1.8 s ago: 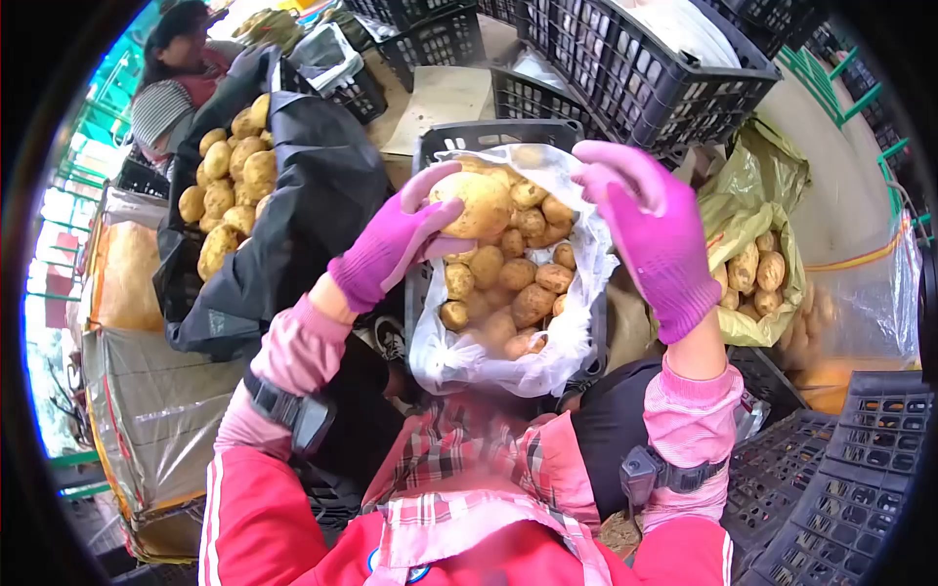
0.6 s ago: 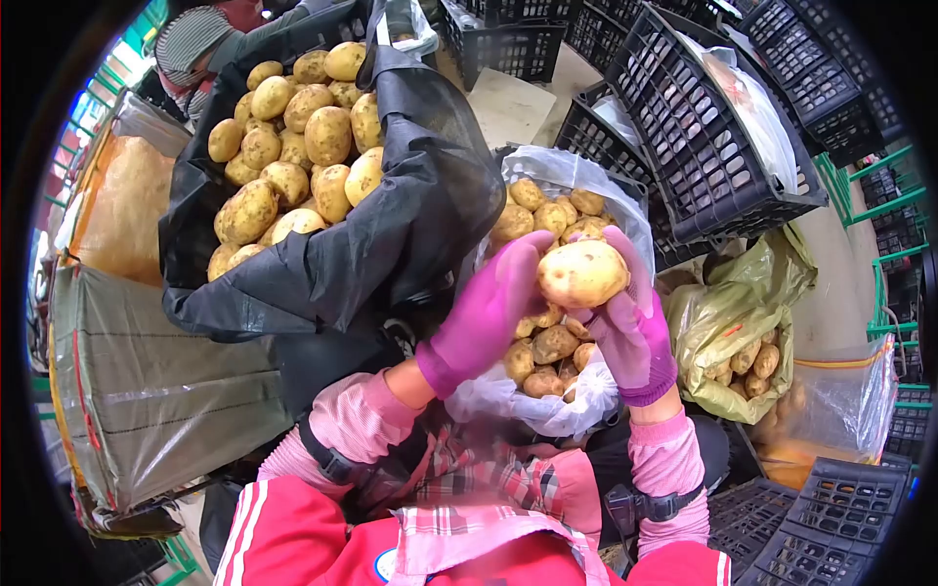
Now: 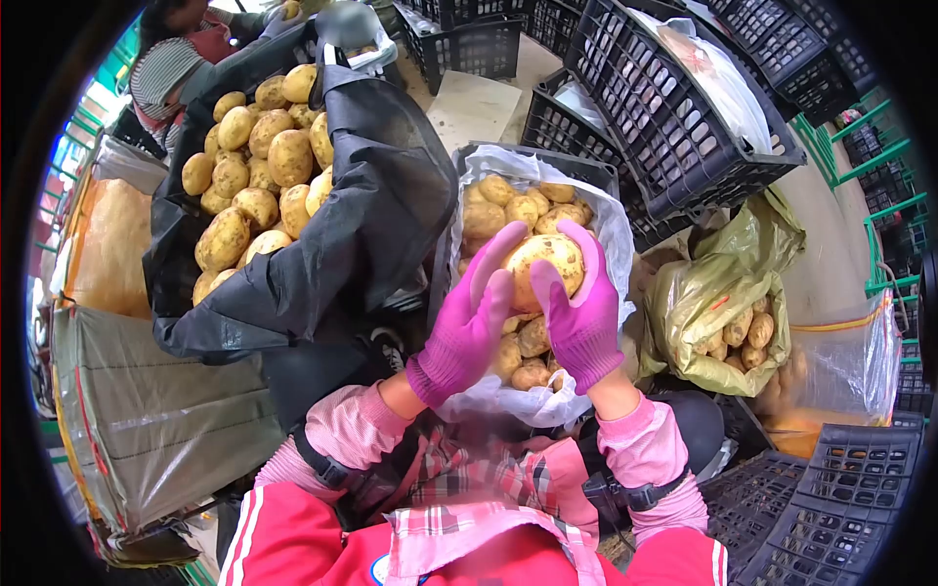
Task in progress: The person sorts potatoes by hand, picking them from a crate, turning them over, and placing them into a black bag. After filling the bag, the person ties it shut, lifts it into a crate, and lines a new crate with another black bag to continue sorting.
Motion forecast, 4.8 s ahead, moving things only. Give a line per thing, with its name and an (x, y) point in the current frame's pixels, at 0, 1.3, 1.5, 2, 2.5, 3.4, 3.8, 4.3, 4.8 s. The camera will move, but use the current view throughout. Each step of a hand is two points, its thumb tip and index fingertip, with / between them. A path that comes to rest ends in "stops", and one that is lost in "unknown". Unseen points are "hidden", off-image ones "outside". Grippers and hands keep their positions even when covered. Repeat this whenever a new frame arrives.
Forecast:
pale oval potato: (545, 268) (290, 205) hidden hidden hidden (294, 216) stops
dirt-speckled oval potato: hidden hidden hidden hidden (550, 264) (511, 279) (520, 274) (532, 271) (516, 279)
left hand: (515, 276)/(512, 229) (300, 214)/(302, 181) (462, 244)/(475, 187) (564, 328)/(569, 300) (555, 258)/(558, 252) (494, 277)/(512, 251) (482, 253)/(519, 234) (502, 262)/(527, 226) (495, 254)/(508, 246)
right hand: (533, 269)/(571, 224) (654, 249)/(630, 228) (738, 270)/(711, 239) (750, 265)/(722, 238) (688, 263)/(675, 239) (494, 317)/(517, 241) (536, 286)/(549, 231) (559, 259)/(559, 225) (511, 308)/(542, 224)

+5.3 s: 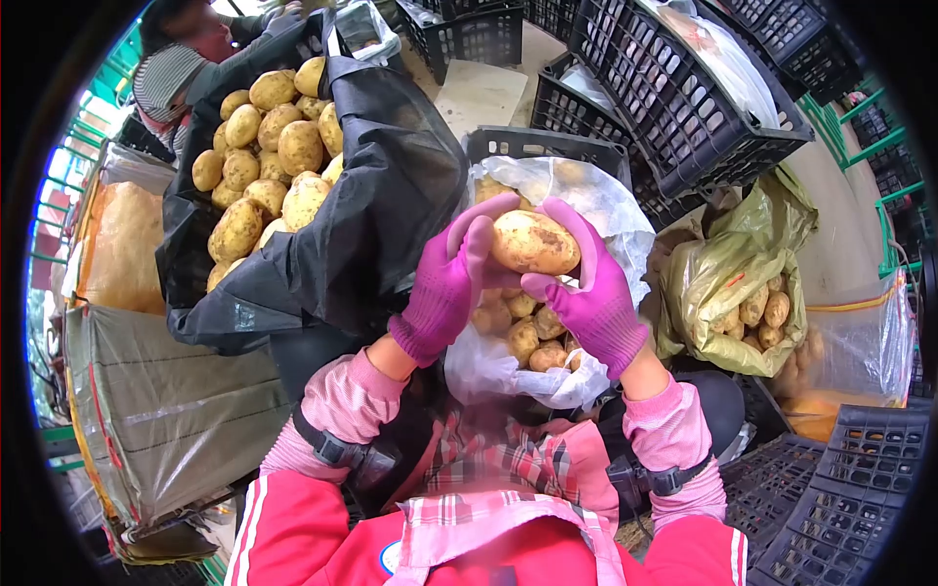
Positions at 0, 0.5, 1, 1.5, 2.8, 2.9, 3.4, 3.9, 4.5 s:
dirt-speckled oval potato: (533, 243) (533, 257) (756, 256) hidden hidden hidden hidden hidden hidden
oblong spotted potato: hidden hidden hidden hidden hidden hidden (603, 249) (578, 254) (554, 253)
rounded pinkish-yellow potato: hidden hidden hidden hidden hidden hidden (566, 233) (507, 262) hidden
left hand: (490, 216)/(513, 199) (513, 252)/(513, 218) (516, 257)/(527, 221) (526, 279)/(530, 248) (574, 287)/(552, 252) (579, 283)/(552, 251) (556, 227)/(585, 226) (517, 277)/(542, 252) (535, 271)/(532, 224)
right hand: (522, 282)/(555, 204) (568, 237)/(543, 222) (800, 287)/(766, 235) (865, 229)/(847, 202) (754, 232)/(742, 193) (742, 224)/(728, 185) (659, 235)/(663, 194) (574, 290)/(592, 215) (559, 289)/(569, 217)

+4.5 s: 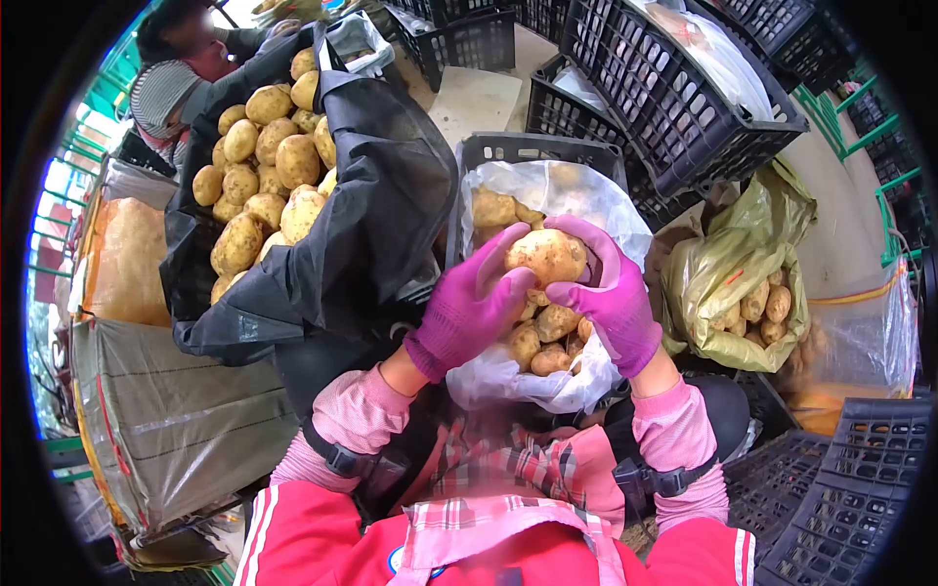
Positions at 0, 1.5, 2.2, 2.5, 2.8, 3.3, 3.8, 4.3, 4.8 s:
oblong spotted potato: (545, 256) (545, 266) (481, 236) (272, 137) hidden hidden hidden hidden hidden
rounded pinkish-yellow potato: hidden hidden hidden (541, 301) (563, 285) (556, 283) (551, 319) (269, 202) hidden
left hand: (527, 276)/(523, 228) (543, 300)/(529, 228) (512, 277)/(426, 200) (286, 141)/(252, 137) (301, 173)/(312, 150) (523, 270)/(557, 262) (546, 349)/(537, 257) (259, 211)/(264, 177) (543, 283)/(557, 243)
right hand: (550, 292)/(559, 221) (552, 258)/(561, 229) (534, 294)/(493, 271) (567, 295)/(539, 252) (590, 288)/(561, 236) (550, 333)/(576, 232) (580, 320)/(563, 254) (602, 274)/(580, 246) (770, 196)/(744, 169)

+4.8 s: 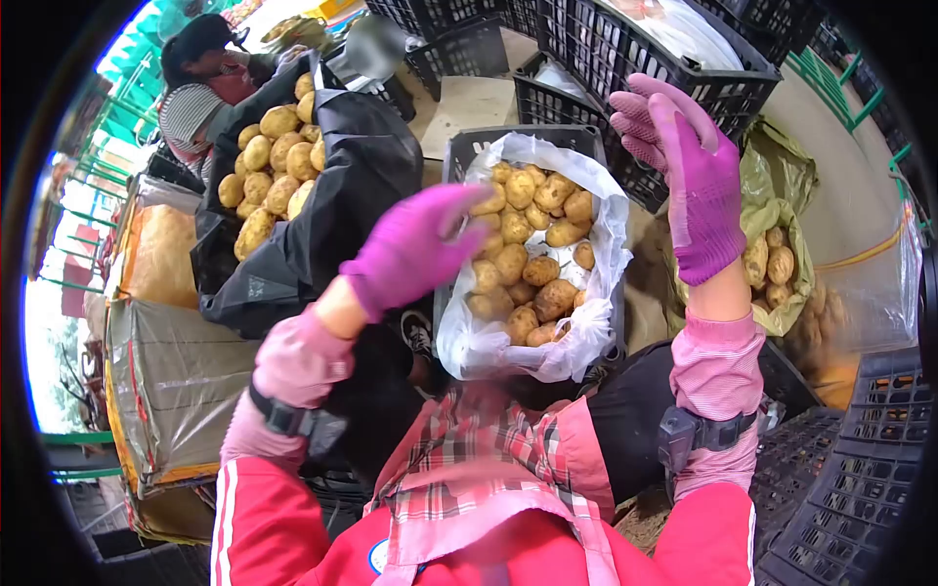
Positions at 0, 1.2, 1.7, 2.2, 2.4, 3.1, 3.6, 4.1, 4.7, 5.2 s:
large speckled potato: hidden (484, 195) (467, 208) (473, 195) (476, 194) (470, 201) (431, 228) (226, 203) (237, 204) hidden
left hand: (478, 227)/(488, 193) (448, 184)/(482, 172) (464, 195)/(468, 184) (431, 179)/(468, 178) (445, 182)/(458, 163) (420, 180)/(453, 176) (399, 207)/(451, 185) (241, 219)/(224, 192) (243, 221)/(231, 193) (517, 256)/(512, 233)
right hand: (656, 96)/(632, 85) (503, 204)/(528, 154) (459, 242)/(482, 170) (459, 238)/(498, 162) (472, 236)/(505, 158) (475, 242)/(493, 160) (500, 175)/(499, 165) (498, 200)/(490, 178) (534, 181)/(529, 156) (573, 168)/(563, 132)

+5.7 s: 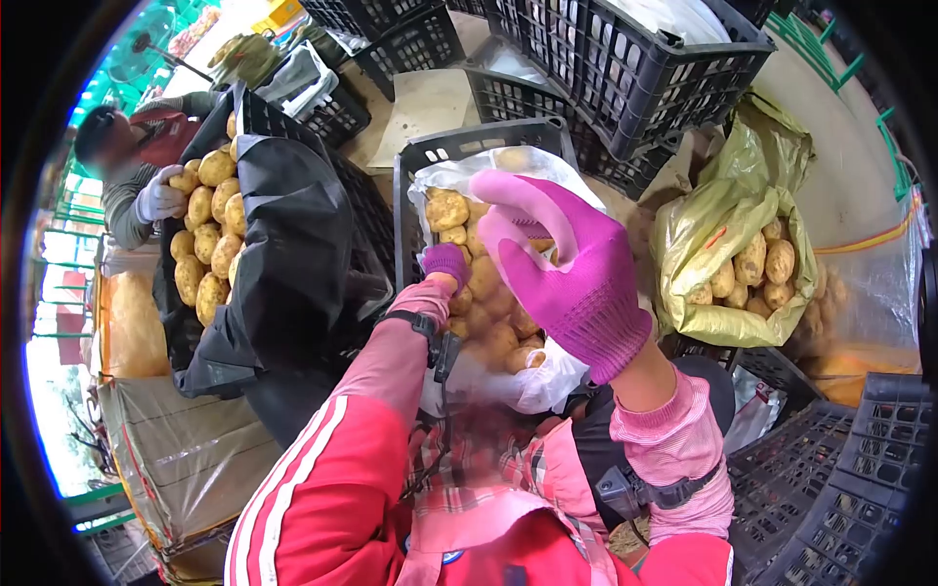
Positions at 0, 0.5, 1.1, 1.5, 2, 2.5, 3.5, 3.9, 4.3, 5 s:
large golden potato: hidden (439, 266) (412, 262) (396, 257) (410, 248) (395, 251) (396, 288) (152, 315) (204, 303) hidden
left hand: (466, 263)/(457, 258) (427, 270)/(448, 251) (361, 273)/(409, 233) (410, 302)/(369, 208) (359, 260)/(386, 219) (394, 306)/(385, 210) (408, 320)/(364, 255) (161, 315)/(141, 297) (214, 310)/(194, 276) (229, 268)/(229, 246)
right hand: (498, 226)/(487, 181) (458, 254)/(482, 190) (457, 197)/(448, 213) (421, 227)/(421, 209) (444, 210)/(414, 220) (410, 247)/(420, 203) (417, 266)/(432, 234) (395, 281)/(391, 253) (407, 273)/(405, 246) (424, 268)/(416, 244)

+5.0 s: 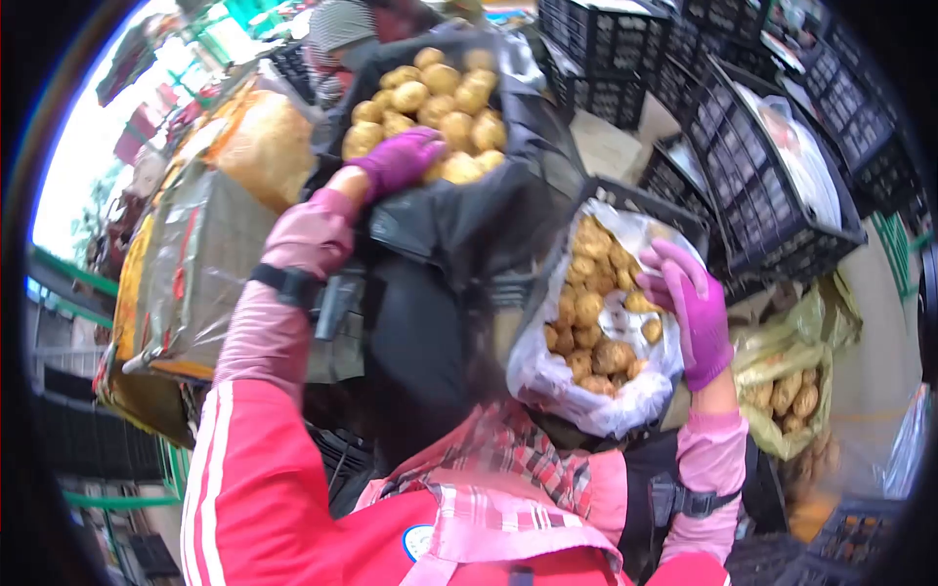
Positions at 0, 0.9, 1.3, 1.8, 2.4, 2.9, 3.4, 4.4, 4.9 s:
large smooth oblong potato: hidden hidden hidden hidden hidden hidden hidden (651, 278) (552, 305)
left hand: (430, 161)/(441, 145) (438, 121)/(426, 106) (557, 69)/(559, 43) (641, 332)/(641, 314) (606, 287)/(610, 240) (135, 280)/(105, 254) (599, 319)/(601, 301) (631, 265)/(670, 272) (560, 305)/(584, 268)
right hand: (671, 261)/(657, 246) (682, 249)/(672, 233) (740, 248)/(724, 232) (770, 265)/(755, 243) (705, 236)/(692, 214) (663, 256)/(658, 240) (727, 282)/(726, 258) (715, 297)/(733, 267) (650, 278)/(640, 250)

